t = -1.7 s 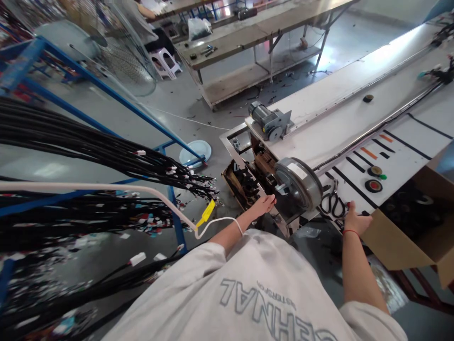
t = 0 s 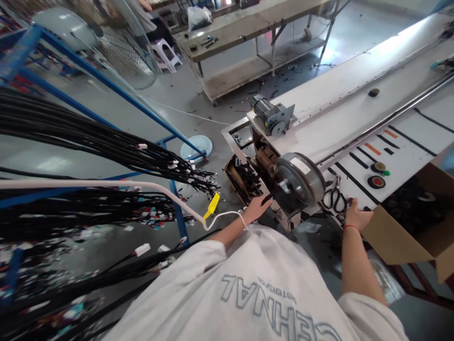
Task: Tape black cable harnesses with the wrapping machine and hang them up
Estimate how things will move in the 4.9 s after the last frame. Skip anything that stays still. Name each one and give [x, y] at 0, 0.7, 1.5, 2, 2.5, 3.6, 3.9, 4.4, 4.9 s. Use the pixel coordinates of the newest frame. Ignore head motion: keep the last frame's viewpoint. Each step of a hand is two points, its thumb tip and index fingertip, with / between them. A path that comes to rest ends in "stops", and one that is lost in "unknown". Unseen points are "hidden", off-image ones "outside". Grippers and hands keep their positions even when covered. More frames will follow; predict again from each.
black cable harness: [351, 145] [350, 146] [354, 139] [359, 137] [359, 143] [346, 144] [343, 150] [274, 196] [272, 198]
left hand: [272, 200]/[270, 206] [265, 207]/[263, 205] [277, 190]/[275, 198] [290, 186]/[285, 193] [279, 175]/[276, 172] [269, 184]/[262, 191] [254, 189]/[260, 186] [228, 210]/[235, 207] [273, 189]/[266, 201]
right hand: [352, 200]/[365, 209] [352, 199]/[365, 209] [348, 180]/[358, 179] [315, 155]/[304, 164] [326, 215]/[327, 214] [288, 193]/[287, 202] [270, 179]/[272, 185] [264, 201]/[262, 201] [254, 211]/[258, 206]

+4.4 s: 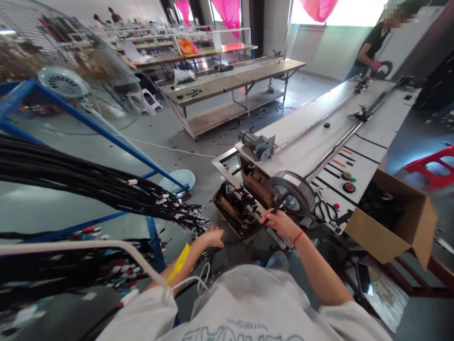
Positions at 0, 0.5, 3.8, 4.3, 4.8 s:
left hand: [229, 236]/[235, 232] [273, 203]/[268, 215] unknown
right hand: [268, 213]/[265, 216] [260, 227]/[262, 221] unknown

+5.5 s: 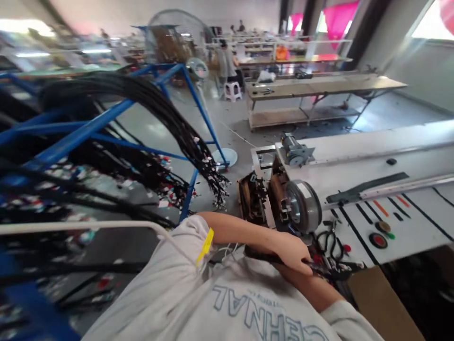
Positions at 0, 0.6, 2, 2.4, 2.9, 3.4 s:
black cable harness: [284, 260] [283, 206] [278, 201] [281, 199] [282, 199] [280, 202]
left hand: [310, 273]/[299, 268] [281, 205]/[280, 220] [272, 199]/[269, 204] [284, 193]/[281, 199] [284, 192]/[281, 200] [278, 197]/[278, 204]
right hand: [259, 239]/[262, 241] [314, 202]/[312, 204] [279, 210]/[281, 199] [323, 205]/[314, 212] [281, 209]/[284, 207] [284, 210]/[283, 207]

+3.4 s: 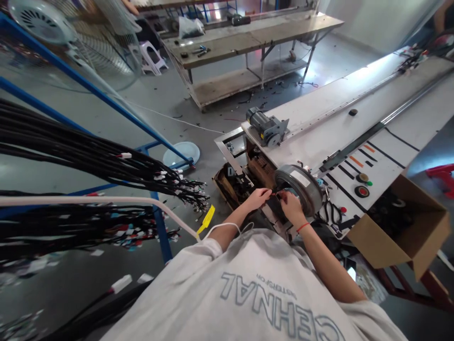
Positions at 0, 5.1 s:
black cable harness: [275, 194] [267, 212]
left hand: [273, 191]/[274, 196] [264, 224]/[260, 222]
right hand: [281, 200]/[279, 196] [323, 197]/[321, 191]

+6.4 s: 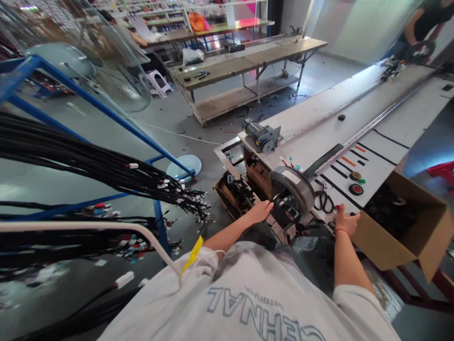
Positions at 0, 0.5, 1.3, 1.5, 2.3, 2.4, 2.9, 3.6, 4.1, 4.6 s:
black cable harness: [274, 201] [275, 204] [272, 204] [269, 210] [256, 217] [257, 213] [266, 208] [268, 209] [261, 215] [263, 212]
left hand: [273, 203]/[271, 211] [273, 206]/[268, 212] [270, 208]/[268, 217] [272, 212]/[268, 219] [250, 225]/[250, 231] [253, 220]/[254, 223] [265, 207]/[263, 217] [267, 208]/[266, 219] [255, 221]/[252, 230] [259, 211]/[259, 225]

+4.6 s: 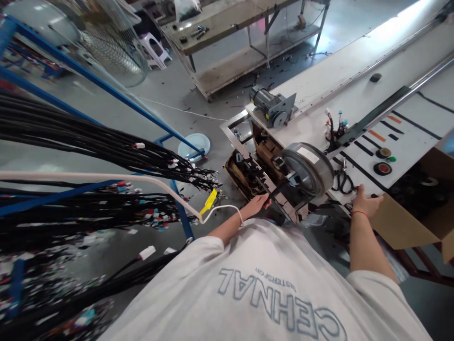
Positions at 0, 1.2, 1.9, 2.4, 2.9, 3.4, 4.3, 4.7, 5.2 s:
black cable harness: [275, 192] [283, 179] [283, 188] [287, 184] [286, 179] [282, 174] [283, 188] [283, 189] [274, 196]
left hand: [271, 192]/[270, 205] [276, 170]/[282, 177] [279, 189]/[275, 199] [284, 180]/[285, 191] [283, 176]/[276, 169] [282, 166]/[272, 159] [276, 183]/[277, 183] [277, 180]/[281, 187] [267, 212]/[260, 211]

